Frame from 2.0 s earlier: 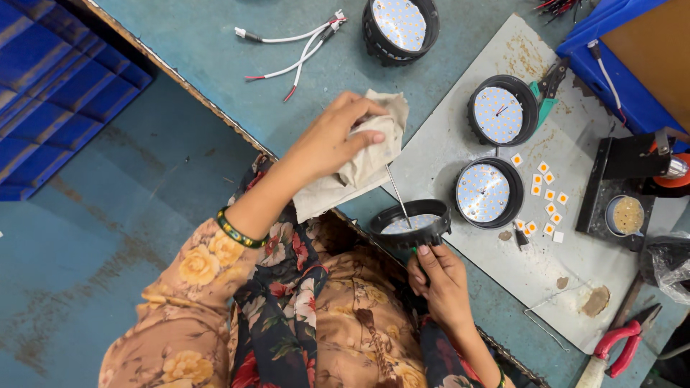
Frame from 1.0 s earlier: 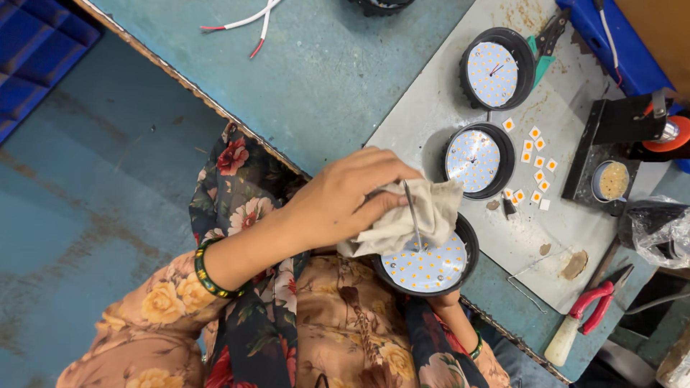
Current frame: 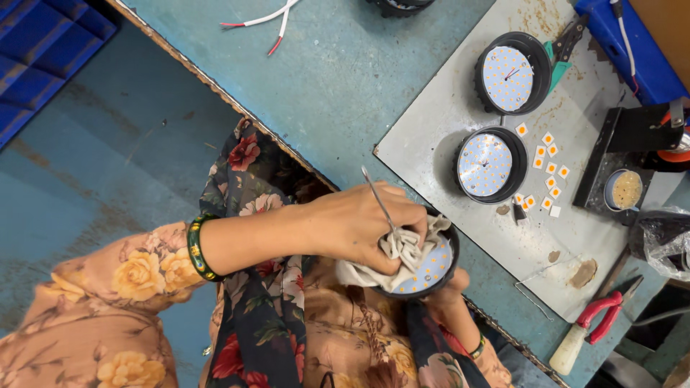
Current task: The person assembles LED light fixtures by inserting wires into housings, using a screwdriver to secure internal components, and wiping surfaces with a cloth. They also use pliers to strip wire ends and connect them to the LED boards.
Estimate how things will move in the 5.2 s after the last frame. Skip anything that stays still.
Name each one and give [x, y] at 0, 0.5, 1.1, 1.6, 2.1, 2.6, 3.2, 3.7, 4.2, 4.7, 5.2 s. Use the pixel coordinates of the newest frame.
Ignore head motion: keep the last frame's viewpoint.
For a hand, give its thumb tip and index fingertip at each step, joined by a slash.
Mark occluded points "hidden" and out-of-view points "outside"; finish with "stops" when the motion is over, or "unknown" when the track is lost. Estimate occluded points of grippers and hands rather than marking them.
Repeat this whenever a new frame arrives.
beige cloth rag: [399, 253] [393, 204] [353, 185] [372, 66] [372, 66] [372, 66] [372, 66] [372, 43] [398, 149] [378, 147] [191, 1]
green-handled screwdriver: [394, 232] [385, 183] [386, 170] [420, 136] [412, 163] [432, 204] [518, 140] [433, 147] [357, 135] [336, 118] [369, 189]
round black LED housing: [418, 259] [421, 207] [396, 182] [419, 154] [385, 112] [314, 48] [430, 126] [438, 122] stops
left hand: [395, 264]/[414, 239] [401, 215]/[407, 190] [380, 185]/[389, 165] [380, 91]/[378, 21] [384, 136]/[365, 120] [322, 73]/[300, 62] [411, 167]/[417, 140] [356, 102]/[365, 70] [374, 173]/[372, 153] [356, 156]/[353, 133] outside
right hand: [439, 269]/[415, 229] [446, 235]/[422, 255] [428, 220]/[420, 208] [449, 195]/[429, 186] [446, 220]/[424, 211] [467, 252]/[442, 241] [510, 229]/[482, 210] [439, 211]/[426, 195] [386, 207]/[385, 189] [390, 203]/[375, 201] [422, 250]/[399, 260]

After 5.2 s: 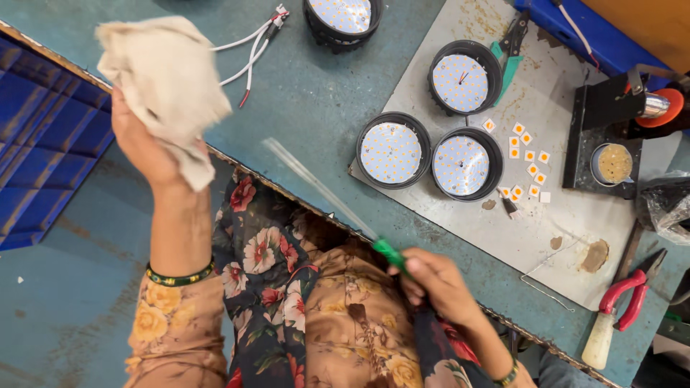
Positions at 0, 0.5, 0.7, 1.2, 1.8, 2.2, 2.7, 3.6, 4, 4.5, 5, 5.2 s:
beige cloth rag: [167, 86] [334, 87] [335, 87] [336, 85] [313, 91] stops
green-handled screwdriver: [347, 210] [454, 34] [422, 22] outside [390, 6] stops
short white connector cable: [248, 66] [248, 66] [248, 66] [248, 66] [248, 66] [260, 18] [383, 198] [393, 220] [400, 218] [385, 218] [370, 218] [389, 213]
left hand: [134, 91]/[141, 66] [335, 117]/[338, 81] [335, 130]/[335, 99] [329, 120]/[319, 92] [256, 53]/[248, 40] [246, 46]/[249, 50] [362, 186]/[360, 176] [387, 213]/[389, 208] [394, 208]/[397, 207] [412, 221]/[410, 210] [384, 196]/[387, 189] [393, 207]/[398, 201]
right hand: [412, 260]/[394, 273] [492, 92]/[486, 97] [471, 52]/[467, 63] [535, 28]/[515, 50] [472, 89]/[465, 100] [507, 164]/[499, 167] [411, 212]/[401, 201] [395, 219]/[391, 219] [401, 220]/[392, 222] [397, 220]/[388, 218] [590, 114]/[583, 117] [533, 45]/[552, 35]

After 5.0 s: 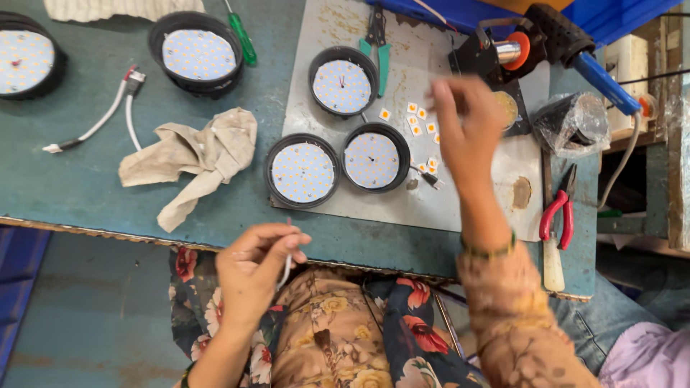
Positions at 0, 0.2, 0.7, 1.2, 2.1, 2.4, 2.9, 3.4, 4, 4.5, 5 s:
short white connector cable: [288, 264] [304, 250] [293, 248] [286, 254] [275, 277] [273, 275] [277, 265] [282, 262] [286, 262] [284, 261] [244, 215]
green-handled wire stripper: [376, 48] [376, 48] [395, 2] [421, 137] [334, 273] [330, 249] [333, 243] [341, 247] [348, 247] [374, 209] [426, 195]
left hand: [290, 238]/[292, 230] [305, 245]/[308, 237] [294, 245]/[297, 236] [284, 244]/[295, 233] [265, 260]/[275, 246] [267, 265]/[278, 252] [273, 267]/[279, 255] [277, 268]/[283, 257] [276, 265]/[286, 253] [262, 257]/[277, 238] [230, 152]/[225, 119]
right hand: [438, 93]/[437, 96] [379, 41]/[391, 27] outside [422, 128]/[417, 132] [340, 318]/[327, 305] [336, 268]/[318, 253] [347, 263]/[323, 244] [332, 261]/[347, 258] [331, 259]/[323, 256] [371, 228]/[357, 241] [419, 202]/[406, 218]

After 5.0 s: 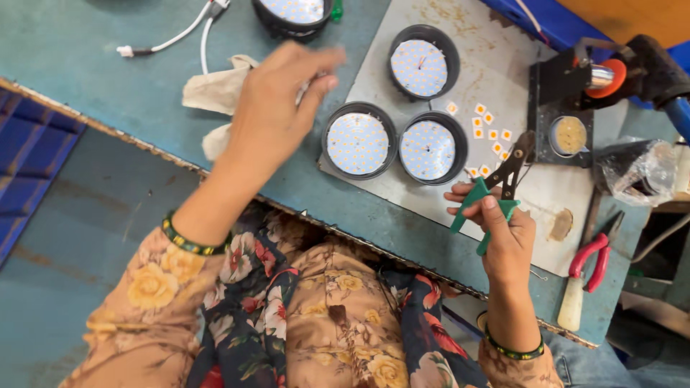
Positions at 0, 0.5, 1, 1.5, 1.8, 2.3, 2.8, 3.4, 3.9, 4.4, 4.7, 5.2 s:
short white connector cable: [313, 161] [287, 100] stops
green-handled wire stripper: [496, 194] [507, 179] [516, 164] [479, 91] [473, 89] [467, 87] [465, 88] [465, 89] [466, 88] [462, 91] stops
left hand: [331, 89]/[337, 54] [431, 148]/[435, 141] [439, 123]/[435, 116] [425, 67]/[422, 57] [420, 70]/[419, 64] [419, 74]/[419, 67] [418, 77]/[418, 68] stops
right hand: [488, 199]/[467, 212] [505, 202]/[507, 175] [508, 192]/[510, 162] [493, 126]/[493, 95] [488, 120]/[490, 94] [493, 112]/[491, 96] [492, 116]/[489, 99] [489, 113]/[489, 102] [490, 108]/[491, 98] [488, 111]/[487, 100] [487, 110]/[485, 98] [465, 122]/[479, 106]

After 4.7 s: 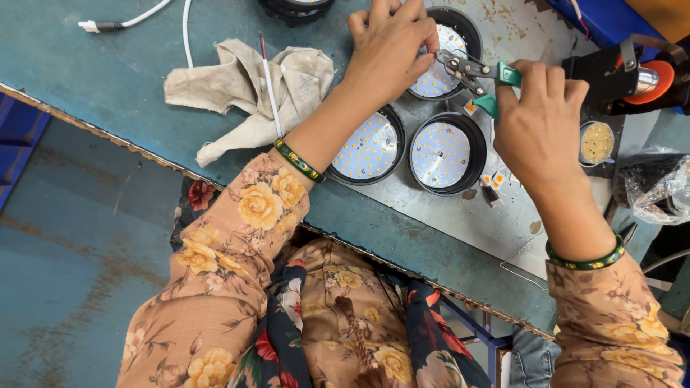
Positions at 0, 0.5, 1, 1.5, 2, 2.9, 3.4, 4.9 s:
green-handled wire stripper: [481, 79] [478, 80] [515, 78] [533, 67] [485, 76] [481, 75] [480, 77] [543, 72]
right hand: [508, 103]/[507, 89] [480, 115]/[498, 97] [513, 121]/[519, 88] [553, 104]/[559, 93] [515, 106]/[516, 91] [508, 105]/[511, 85] [507, 112]/[507, 95] [519, 80]/[512, 81]

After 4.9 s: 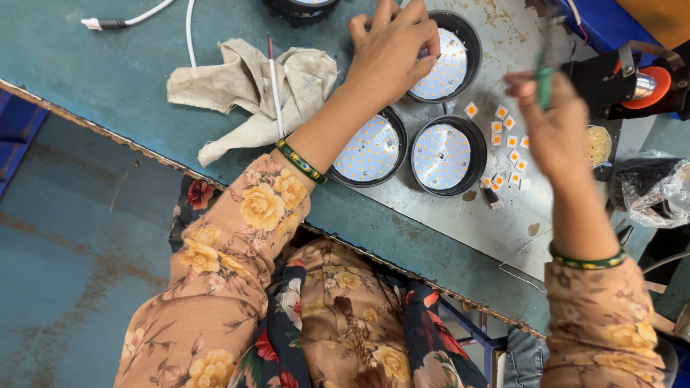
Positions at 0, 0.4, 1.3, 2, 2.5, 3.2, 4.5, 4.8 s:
beige cloth rag: [259, 92] [259, 92] [259, 92] [259, 92] [259, 92] [260, 61] [251, 78] [251, 78]
round black LED housing: [368, 145] [368, 145] [368, 145] [368, 145] [368, 145] [368, 145] [357, 182] [361, 187]
short white connector cable: [276, 93] [276, 93] [276, 93] [289, 108] [385, 189] [442, 199] [415, 212] [413, 214]
green-handled wire stripper: [544, 73] [571, 115] [543, 161] [523, 31] stops
left hand: [429, 62]/[428, 55] [437, 65]/[433, 50] [272, 70]/[269, 65] [286, 96]/[282, 93] [323, 126]/[328, 115] [290, 127]/[287, 70] [342, 183]/[334, 159] [351, 199]/[338, 171]
right hand: [520, 82]/[513, 83] [571, 131]/[542, 147] [538, 172]/[505, 173] [500, 62]/[519, 47] [385, 180]/[376, 156] [454, 174]/[438, 169] [393, 198]/[399, 196] [393, 202]/[399, 201]

